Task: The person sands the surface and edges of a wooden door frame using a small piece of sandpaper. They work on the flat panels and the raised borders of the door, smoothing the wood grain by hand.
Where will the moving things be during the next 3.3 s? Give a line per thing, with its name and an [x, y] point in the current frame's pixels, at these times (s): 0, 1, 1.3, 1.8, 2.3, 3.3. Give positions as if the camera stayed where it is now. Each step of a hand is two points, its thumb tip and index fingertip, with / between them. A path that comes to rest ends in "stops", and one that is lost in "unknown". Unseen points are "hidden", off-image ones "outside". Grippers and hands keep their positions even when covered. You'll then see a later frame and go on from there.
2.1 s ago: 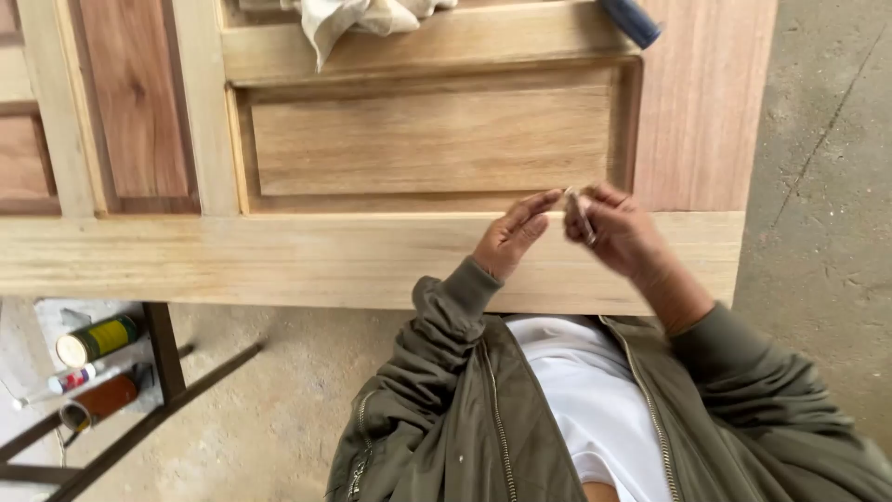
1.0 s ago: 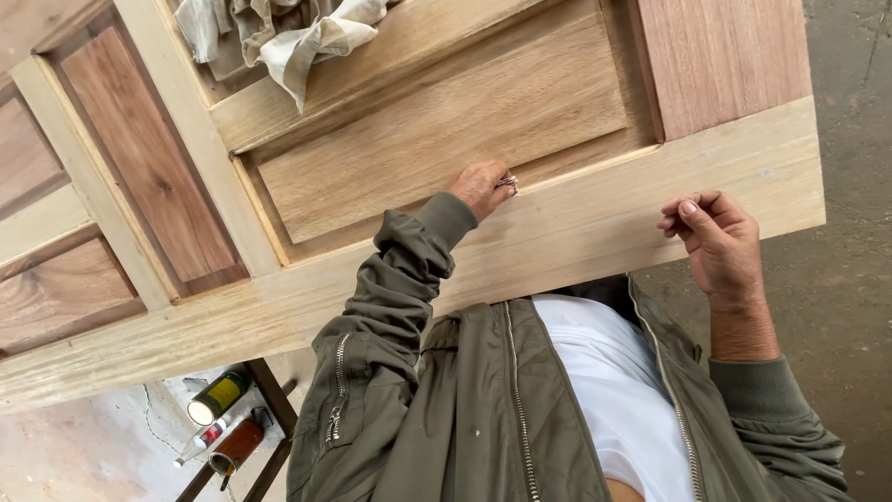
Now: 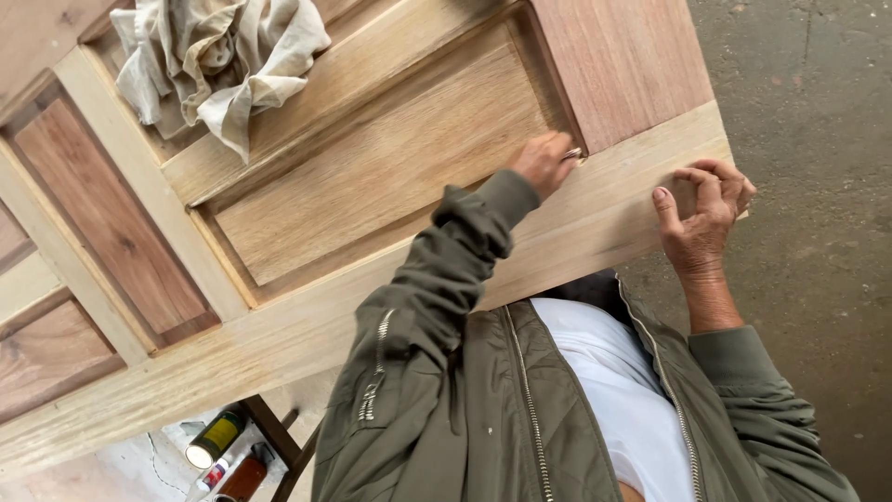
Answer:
small folded piece of sandpaper: [571, 153] [555, 161] [558, 161] [580, 150] [582, 149] [581, 159]
left hand: [576, 160]/[567, 155] [560, 165]/[546, 167] [563, 163]/[556, 165] [584, 154]/[570, 155] [587, 154]/[578, 152] [584, 162]/[579, 163]

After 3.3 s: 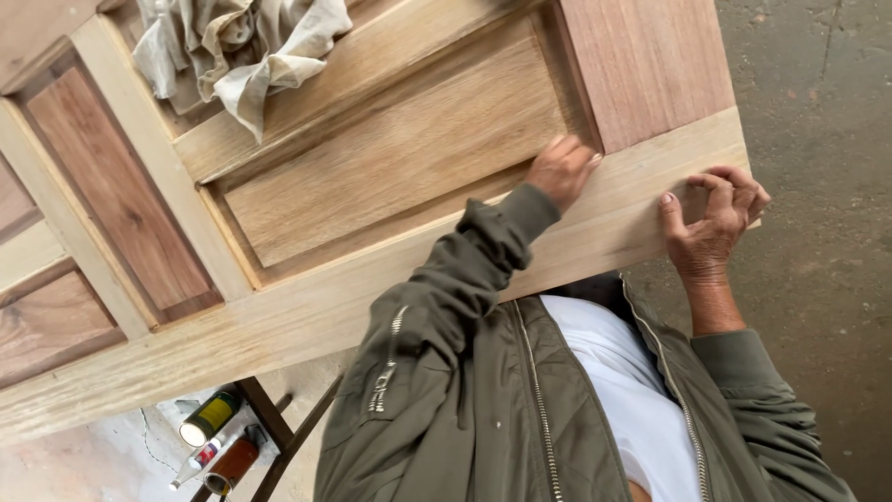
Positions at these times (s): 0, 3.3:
small folded piece of sandpaper: [595, 159] [361, 238]
left hand: [598, 162]/[592, 163] [361, 238]/[361, 236]
right hand: [667, 196]/[689, 185] [686, 177]/[696, 175]

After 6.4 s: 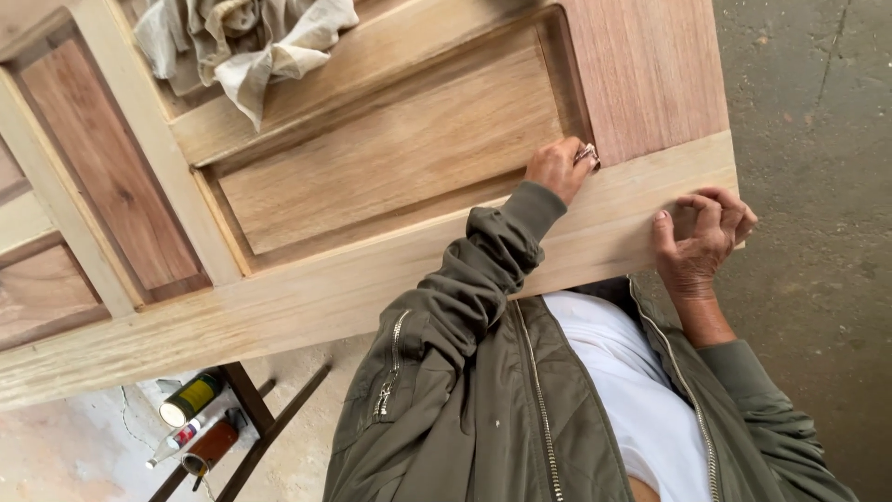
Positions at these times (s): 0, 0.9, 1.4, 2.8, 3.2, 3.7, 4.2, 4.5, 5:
small folded piece of sandpaper: [587, 155] [577, 101] [578, 129] [578, 124] [560, 95] [565, 126] [561, 130] hidden hidden
left hand: [589, 157]/[580, 166] [580, 108]/[573, 116] [580, 137]/[577, 129] [422, 125]/[379, 96] [391, 126]/[349, 104] stops
right hand: [666, 216]/[679, 208] [676, 210]/[685, 205] [675, 211]/[682, 207] [571, 132]/[586, 127] [555, 104]/[564, 106] [566, 129]/[575, 142] [566, 141]/[564, 134] [548, 76]/[546, 69] [549, 52]/[539, 39]

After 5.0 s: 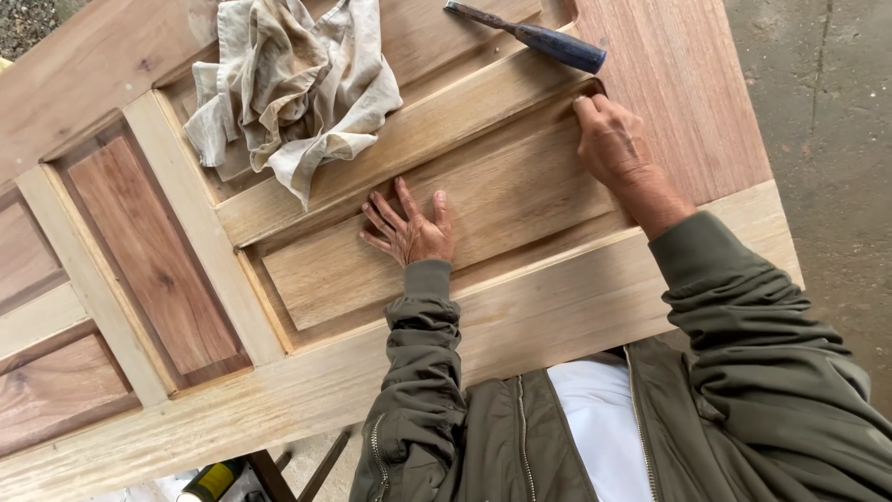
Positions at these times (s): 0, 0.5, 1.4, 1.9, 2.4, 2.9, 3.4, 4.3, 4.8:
left hand: [442, 198]/[398, 181] [442, 197]/[398, 181] [443, 197]/[399, 181] [442, 197]/[398, 182] [439, 196]/[396, 181] [442, 196]/[399, 181] [443, 197]/[398, 181] [443, 198]/[400, 182] [488, 211]/[478, 189]
right hand: [590, 120]/[579, 109] [590, 124]/[582, 116] [600, 147]/[588, 137] [589, 119]/[581, 112] [603, 129]/[595, 126] [589, 118]/[583, 114] [587, 113]/[581, 109] [588, 124]/[586, 122] [655, 208]/[651, 181]

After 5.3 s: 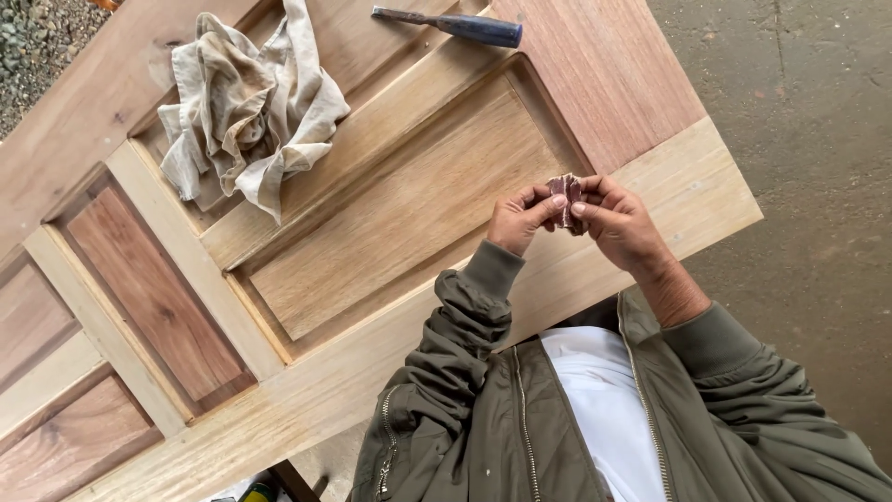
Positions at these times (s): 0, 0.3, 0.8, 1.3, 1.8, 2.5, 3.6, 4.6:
small folded piece of sandpaper: [566, 201] [582, 200] [573, 213] [533, 144] [553, 143] [558, 152] [535, 205] [565, 188]
left hand: [566, 199]/[560, 196] [577, 210]/[571, 200] [572, 209]/[576, 199] [539, 158]/[536, 142] [560, 149]/[552, 146] [562, 158]/[556, 154] [537, 213]/[531, 208] [568, 195]/[561, 190]
right hand: [572, 206]/[571, 186] [577, 189]/[581, 191] [581, 199]/[571, 186] [637, 159]/[645, 140] [631, 168]/[635, 148] stops

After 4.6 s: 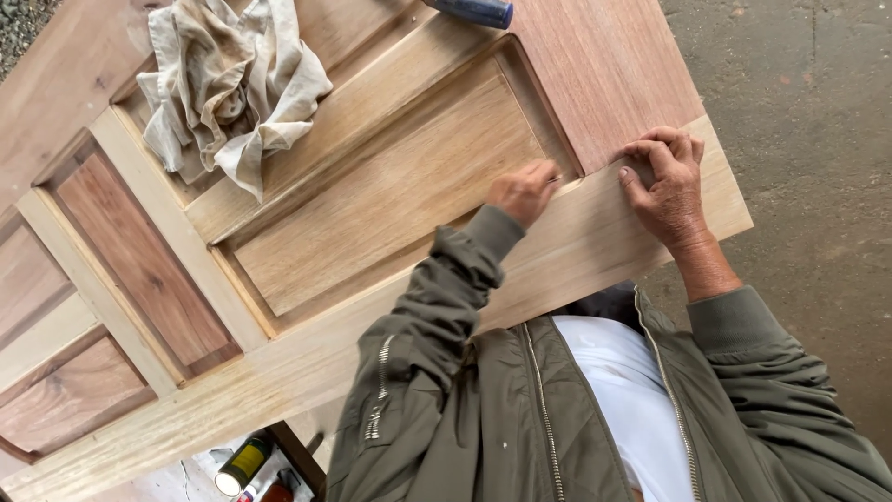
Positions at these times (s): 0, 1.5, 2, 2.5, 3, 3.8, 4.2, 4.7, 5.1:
small folded piece of sandpaper: [556, 180] [567, 164] [557, 171] [501, 215] [509, 206] [550, 187] [564, 176] [571, 177] [576, 177]
left hand: [558, 187]/[551, 181] [566, 168]/[557, 167] [556, 172]/[547, 176] [494, 220]/[501, 213] [507, 210]/[511, 205] [545, 190]/[546, 189] [554, 177]/[557, 177] [556, 181]/[561, 181] [562, 181]/[566, 179]

